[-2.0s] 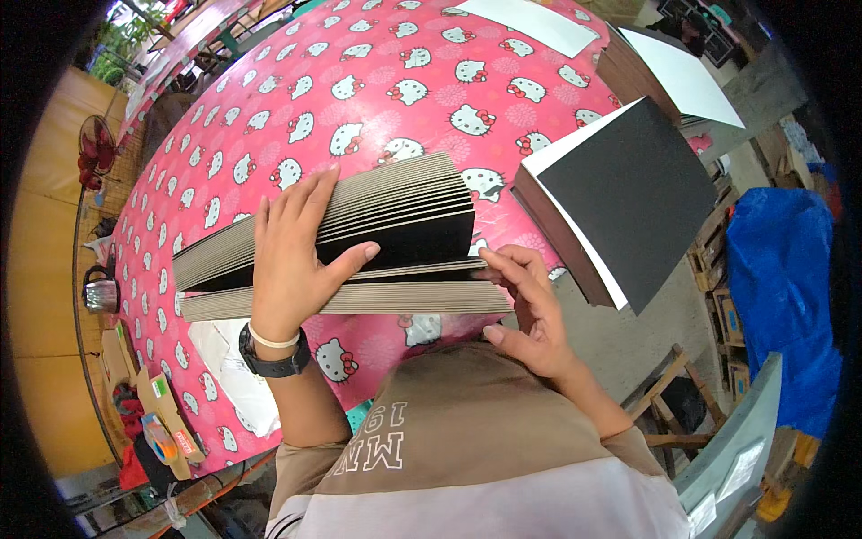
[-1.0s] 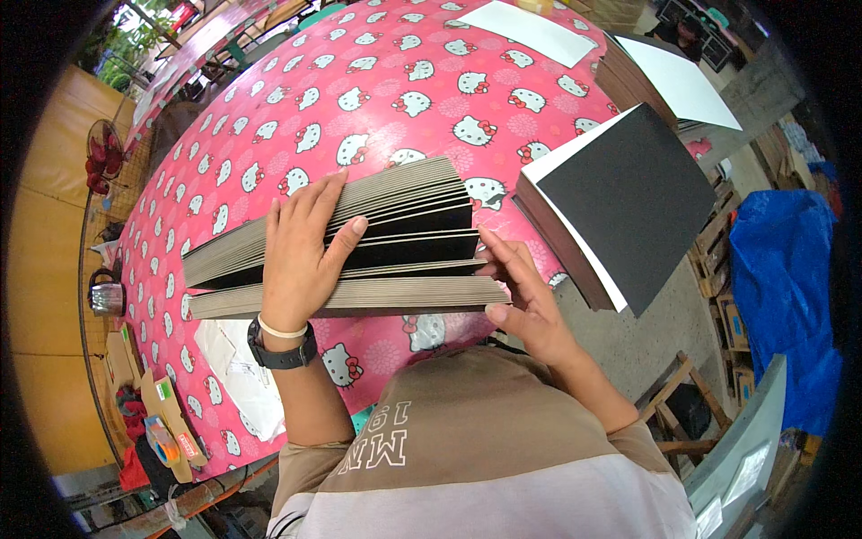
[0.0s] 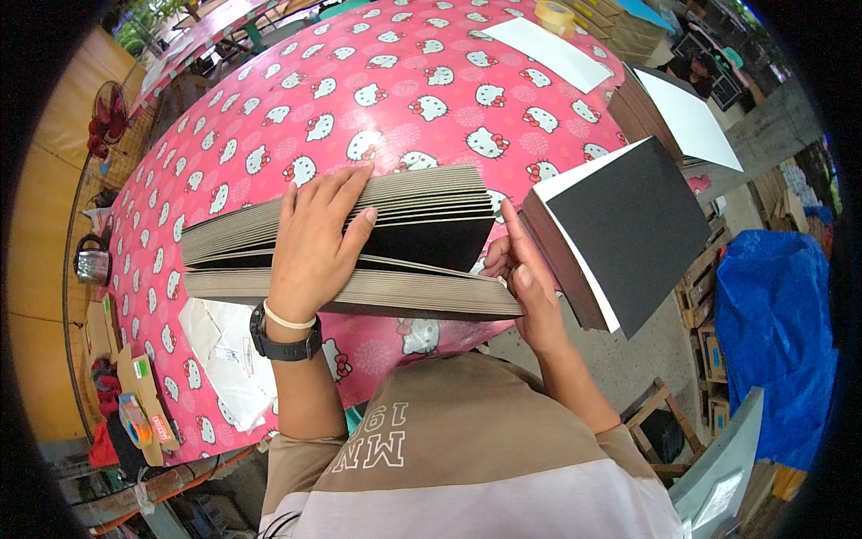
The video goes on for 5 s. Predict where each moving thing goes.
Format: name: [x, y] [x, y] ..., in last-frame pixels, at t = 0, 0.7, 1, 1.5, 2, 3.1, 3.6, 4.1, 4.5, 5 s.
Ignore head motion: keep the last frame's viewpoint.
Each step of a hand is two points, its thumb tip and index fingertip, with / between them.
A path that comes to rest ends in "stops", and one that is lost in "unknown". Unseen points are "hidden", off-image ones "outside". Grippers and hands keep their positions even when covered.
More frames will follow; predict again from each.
stack of black boards: [356, 291] [356, 287] [353, 283] [336, 292] [333, 295] [333, 277] [355, 259] [360, 252] [339, 227] [441, 101]
stack of black boards: [353, 216] [354, 207] [353, 201] [338, 198] [589, 118] [579, 173] stops
right hand: [513, 271]/[505, 207] [529, 259]/[496, 207] [524, 265]/[492, 234] [440, 192]/[440, 171] [738, 208]/[716, 190] [488, 263]/[509, 212] [500, 245]/[522, 200] [484, 241]/[502, 194] [451, 199]/[472, 166] [502, 75]/[518, 67]

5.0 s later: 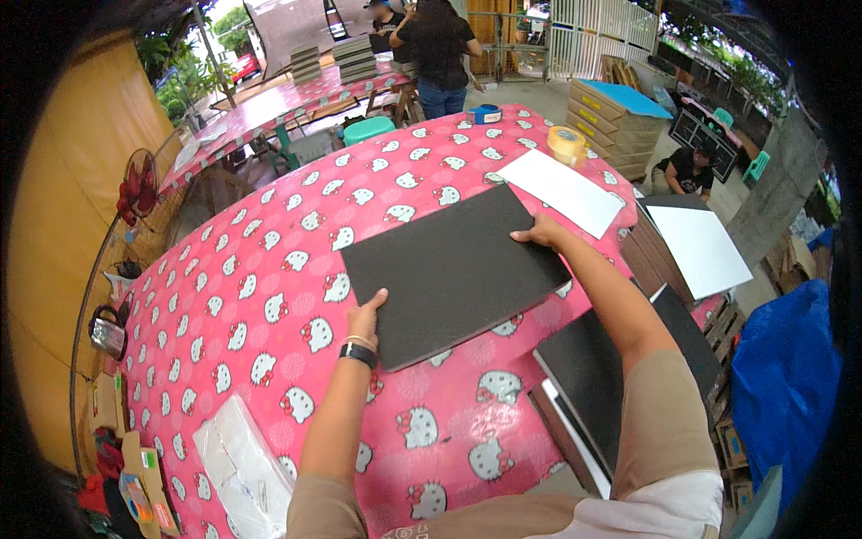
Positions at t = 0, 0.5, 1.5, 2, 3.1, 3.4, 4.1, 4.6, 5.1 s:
stack of black boards: [451, 274] [456, 241] [449, 248] [437, 274] stops
pack of clear plastic bags: [245, 472] [245, 472] [245, 472] [245, 472] [270, 495] [255, 499] [193, 521] stops
left hand: [386, 291]/[383, 295] [399, 252]/[373, 261] [408, 321]/[386, 300] [337, 388]/[296, 373] [259, 523]/[255, 516] outside unknown
right hand: [511, 237]/[527, 221] [514, 234]/[528, 223] [528, 217]/[534, 206] [466, 230]/[453, 218] [335, 486]/[326, 465] [268, 476]/[258, 458] [237, 534]/[225, 526] outside outside

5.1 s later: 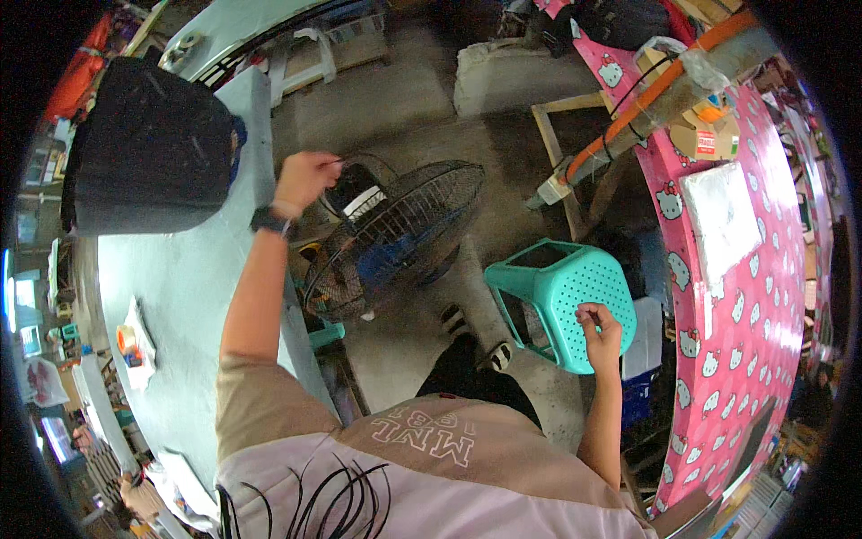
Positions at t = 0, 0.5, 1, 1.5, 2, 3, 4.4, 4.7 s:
black power plug with cord: [337, 163] [302, 252] [425, 175] [337, 190] [303, 145] [308, 240] [533, 206] [534, 205]
left hand: [340, 165]/[335, 164] [296, 256]/[298, 250] [424, 177]/[422, 178] [335, 224]/[333, 221] [308, 153]/[306, 155] [305, 248]/[307, 245] [533, 209]/[530, 214] [538, 206]/[531, 205]
right hand: [583, 315]/[581, 309] [518, 303]/[513, 296] [546, 262]/[543, 254] [549, 261]/[547, 255] [527, 252]/[522, 245] [523, 194]/[518, 188] [578, 290]/[587, 281] [579, 294]/[588, 285]

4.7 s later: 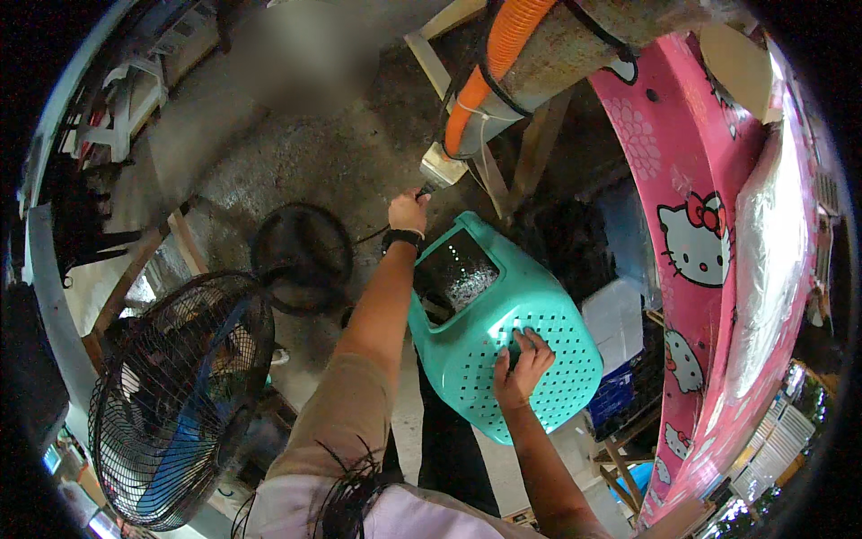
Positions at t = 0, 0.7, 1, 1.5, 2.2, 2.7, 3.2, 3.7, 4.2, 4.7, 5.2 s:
black electric fan with blue blades: [182, 398] [182, 398] [182, 398] [181, 431] [187, 490] [212, 423] [208, 470] [208, 470] [208, 470] hidden hidden
left hand: [429, 194]/[419, 192] [431, 189]/[420, 187] [430, 191]/[414, 180] [161, 485]/[83, 436] [210, 493]/[142, 471] [145, 353]/[157, 372] [101, 366]/[118, 377] unknown
right hand: [504, 351]/[517, 334] [502, 355]/[513, 337] [503, 351]/[513, 333] [351, 374]/[340, 351] [443, 397]/[442, 384] [500, 407]/[500, 400] [489, 444]/[486, 437] [497, 459]/[495, 451] [523, 497]/[522, 496] outside outside

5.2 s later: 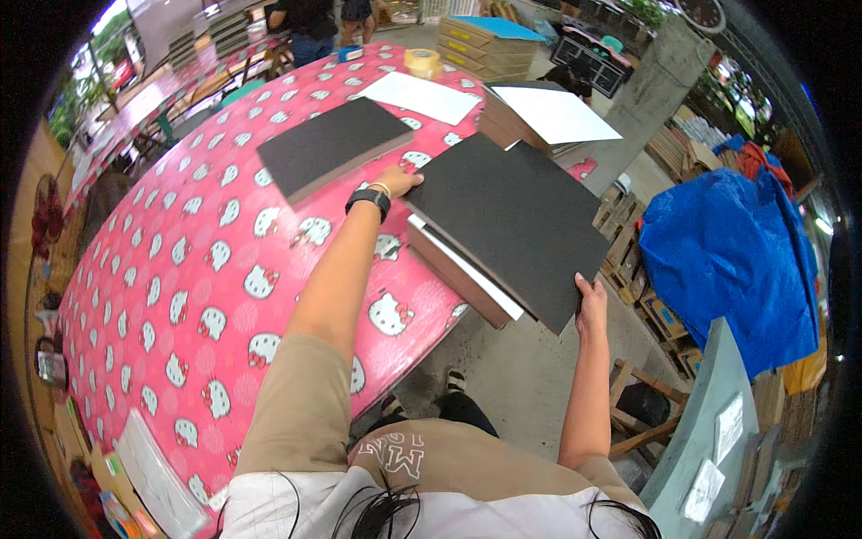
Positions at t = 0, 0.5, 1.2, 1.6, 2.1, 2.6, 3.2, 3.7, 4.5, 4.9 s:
stack of black boards: [506, 224] [534, 213] [519, 230] [517, 237] [513, 254] [321, 282] [280, 319] [290, 360] [290, 373] [277, 328]
left hand: [423, 180]/[410, 175] [480, 284]/[452, 280] [494, 295]/[456, 279] [445, 270]/[442, 277] [422, 256]/[419, 264] [241, 388]/[218, 355] [226, 408]/[199, 383] [219, 412]/[200, 395] [230, 451]/[206, 432] [231, 428]/[210, 410]
right hand: [578, 272]/[579, 269] [605, 185]/[595, 175] [575, 186]/[570, 193] [584, 223]/[588, 227] [587, 244]/[585, 246] [440, 295]/[450, 228] [405, 290]/[377, 275] [393, 152]/[391, 153] [375, 179]/[358, 167] [384, 306]/[371, 233]

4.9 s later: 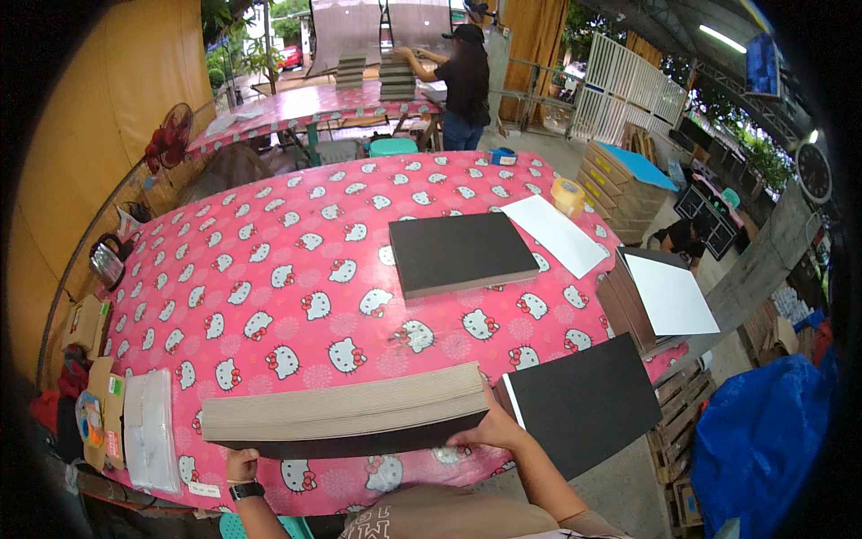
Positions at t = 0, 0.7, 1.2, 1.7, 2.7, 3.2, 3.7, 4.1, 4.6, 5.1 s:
stack of black boards: [346, 415] [359, 388] [364, 391] [347, 388] [373, 377] stops
left hand: [252, 454]/[240, 427] [266, 422]/[248, 390] [215, 402]/[232, 382] [210, 396]/[222, 380] [356, 369]/[329, 347] stops
right hand: [451, 442]/[468, 372] [452, 416]/[464, 378] [454, 413]/[462, 375] [443, 408]/[450, 374] [471, 388]/[483, 353] [488, 394]/[501, 355] [488, 411]/[502, 367] [494, 412]/[505, 367] [492, 416]/[504, 375] [487, 415]/[499, 363]

